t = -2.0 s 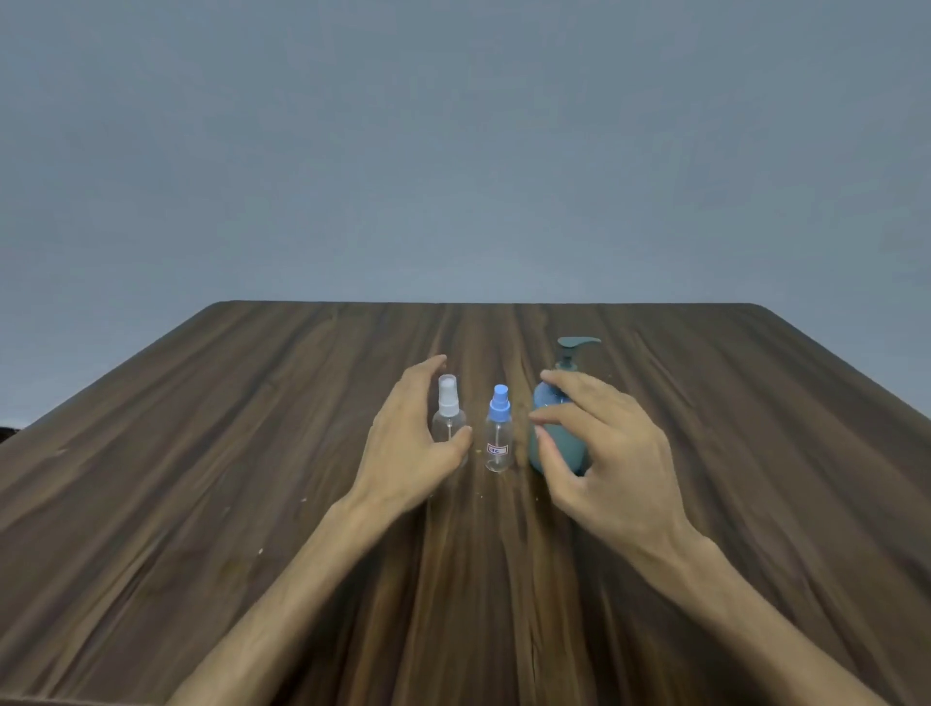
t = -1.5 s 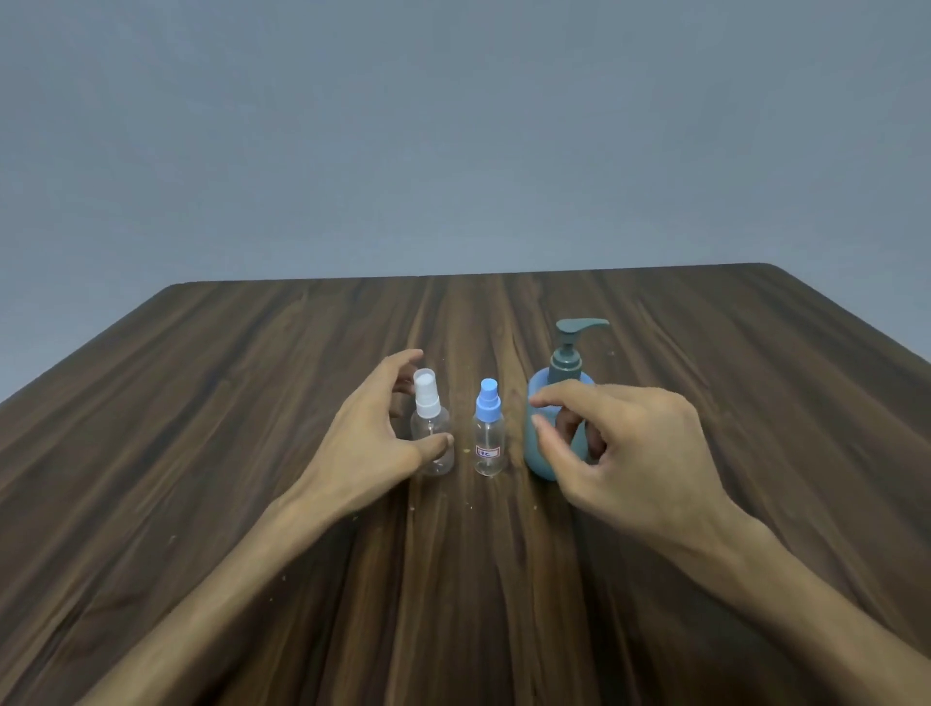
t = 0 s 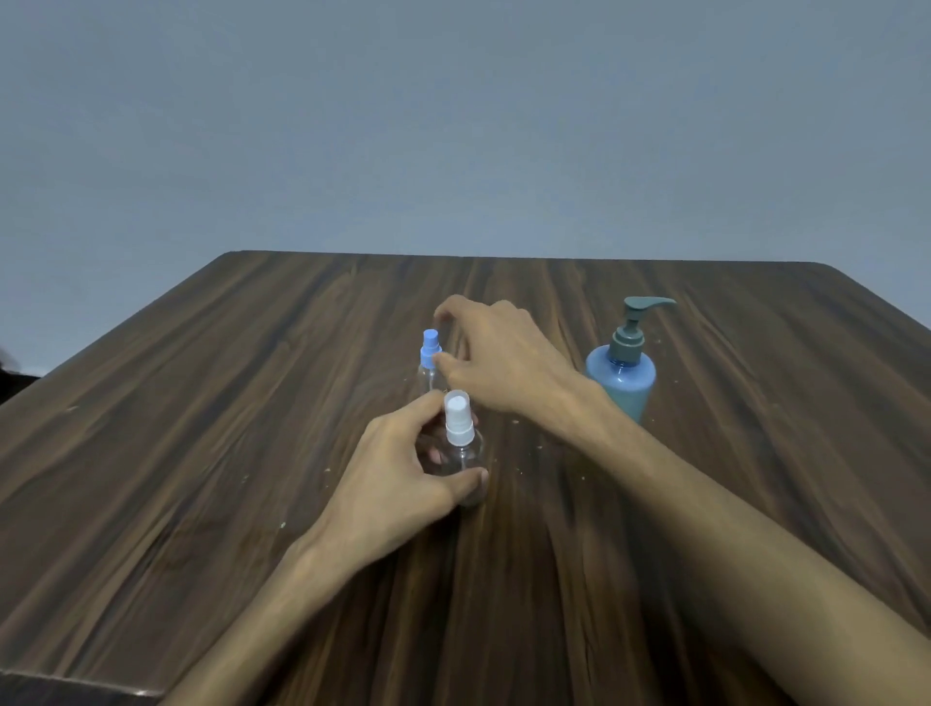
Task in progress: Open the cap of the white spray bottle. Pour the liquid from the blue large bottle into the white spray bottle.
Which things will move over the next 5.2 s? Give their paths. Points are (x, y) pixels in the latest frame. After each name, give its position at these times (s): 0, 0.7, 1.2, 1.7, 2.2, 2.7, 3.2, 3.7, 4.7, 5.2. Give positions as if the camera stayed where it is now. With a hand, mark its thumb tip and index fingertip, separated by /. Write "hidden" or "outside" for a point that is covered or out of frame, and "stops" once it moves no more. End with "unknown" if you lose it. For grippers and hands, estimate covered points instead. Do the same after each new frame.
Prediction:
clear plastic bottle body: (464, 469) (539, 443) (555, 451) (555, 453) (560, 452) (559, 438) (559, 433) (552, 440) (541, 438) (540, 434)
white spray cap with dip tube: (458, 418) (521, 377) (521, 389) (520, 384) (525, 385) (496, 344) (427, 463) (436, 440) (437, 451) (437, 459)
left hand: (478, 473)/(472, 429) (536, 393)/(543, 383) (562, 384)/(564, 377) (549, 397)/(544, 397) (559, 389)/(558, 394) (514, 358)/(510, 355) (441, 466)/(440, 449) (447, 445)/(431, 432) (555, 459)/(528, 404) (555, 418)/(549, 398)
right hand: (446, 353)/(442, 326) (515, 454)/(514, 415) (518, 464)/(518, 412) (521, 459)/(521, 392) (522, 460)/(525, 408) (537, 450)/(548, 406) (538, 451)/(551, 413) (538, 455)/(546, 416) (524, 450)/(532, 411) (654, 408)/(648, 381)

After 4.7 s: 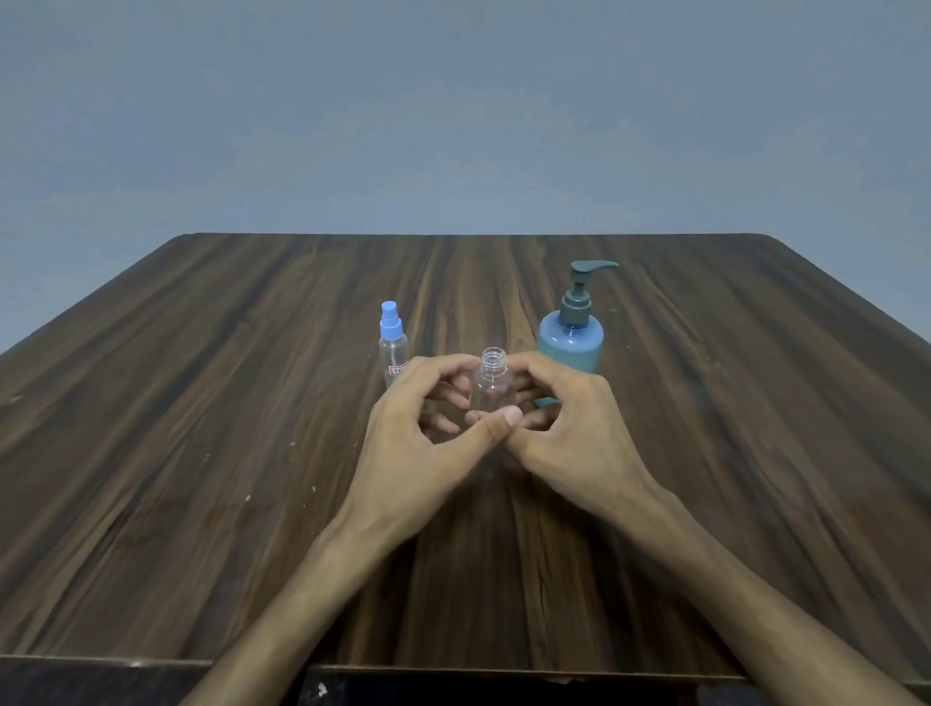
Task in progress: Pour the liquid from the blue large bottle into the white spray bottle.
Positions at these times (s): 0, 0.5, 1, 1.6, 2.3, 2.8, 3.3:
clear plastic bottle body: (492, 393) (489, 389) (497, 396) (501, 385) (498, 356) (518, 379) (525, 377)
large blue pump bottle: (570, 342) (570, 342) (574, 359) (582, 383) (564, 401) (567, 433) (576, 433)
left hand: (506, 413)/(482, 366) (506, 376)/(501, 359) (508, 384)/(517, 372) (515, 379)/(529, 349) (523, 361)/(533, 341) (554, 382)/(559, 367) (587, 377)/(557, 356)
right hand: (479, 409)/(487, 373) (599, 364)/(593, 338) (551, 376)/(578, 318) (542, 398)/(583, 359) (567, 279)/(527, 367) (591, 315)/(549, 399) (554, 301)/(537, 321)

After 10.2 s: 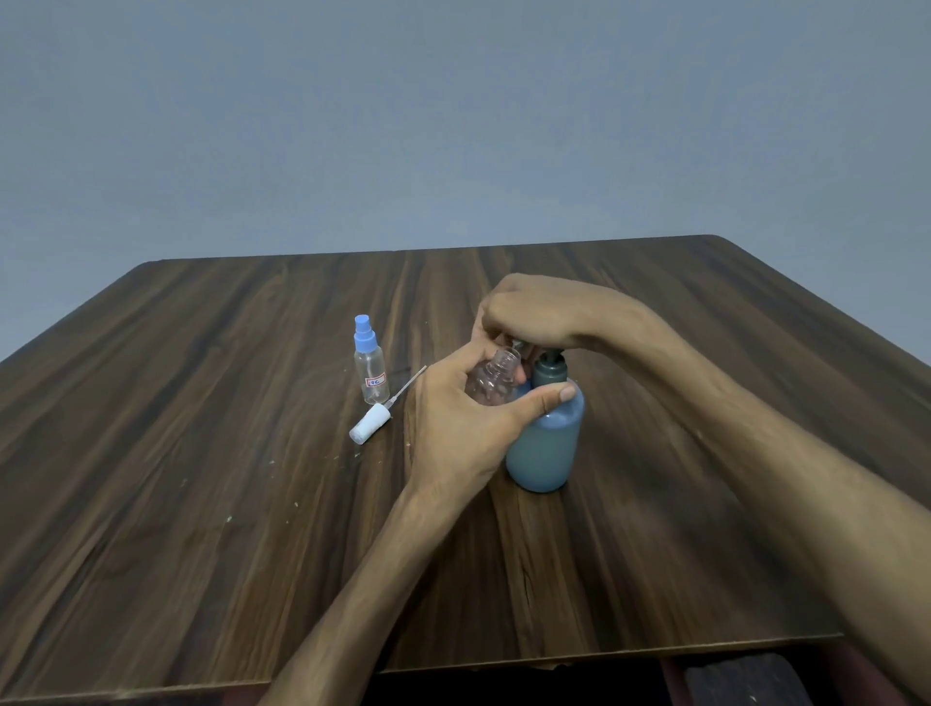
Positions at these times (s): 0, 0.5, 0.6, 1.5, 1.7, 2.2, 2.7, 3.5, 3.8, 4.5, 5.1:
right hand: (495, 329)/(490, 359) (491, 329)/(490, 359) (494, 334)/(493, 362) (494, 329)/(483, 358) (492, 323)/(477, 351) (500, 326)/(475, 357) (500, 322)/(470, 350) (502, 332)/(481, 360) (500, 328)/(477, 357) stops

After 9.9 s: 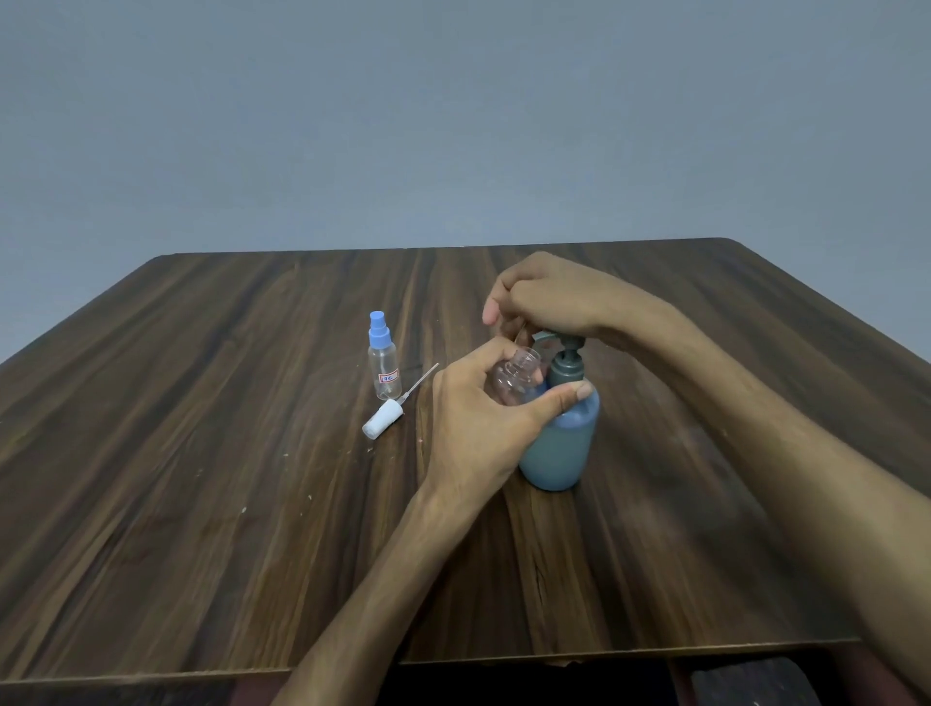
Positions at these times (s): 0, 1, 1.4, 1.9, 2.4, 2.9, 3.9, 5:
right hand: (510, 309)/(489, 330) (513, 327)/(499, 352) (513, 316)/(490, 339) (515, 328)/(492, 359) (515, 322)/(493, 352) (510, 319)/(497, 345) (515, 329)/(504, 361) (517, 329)/(505, 355)

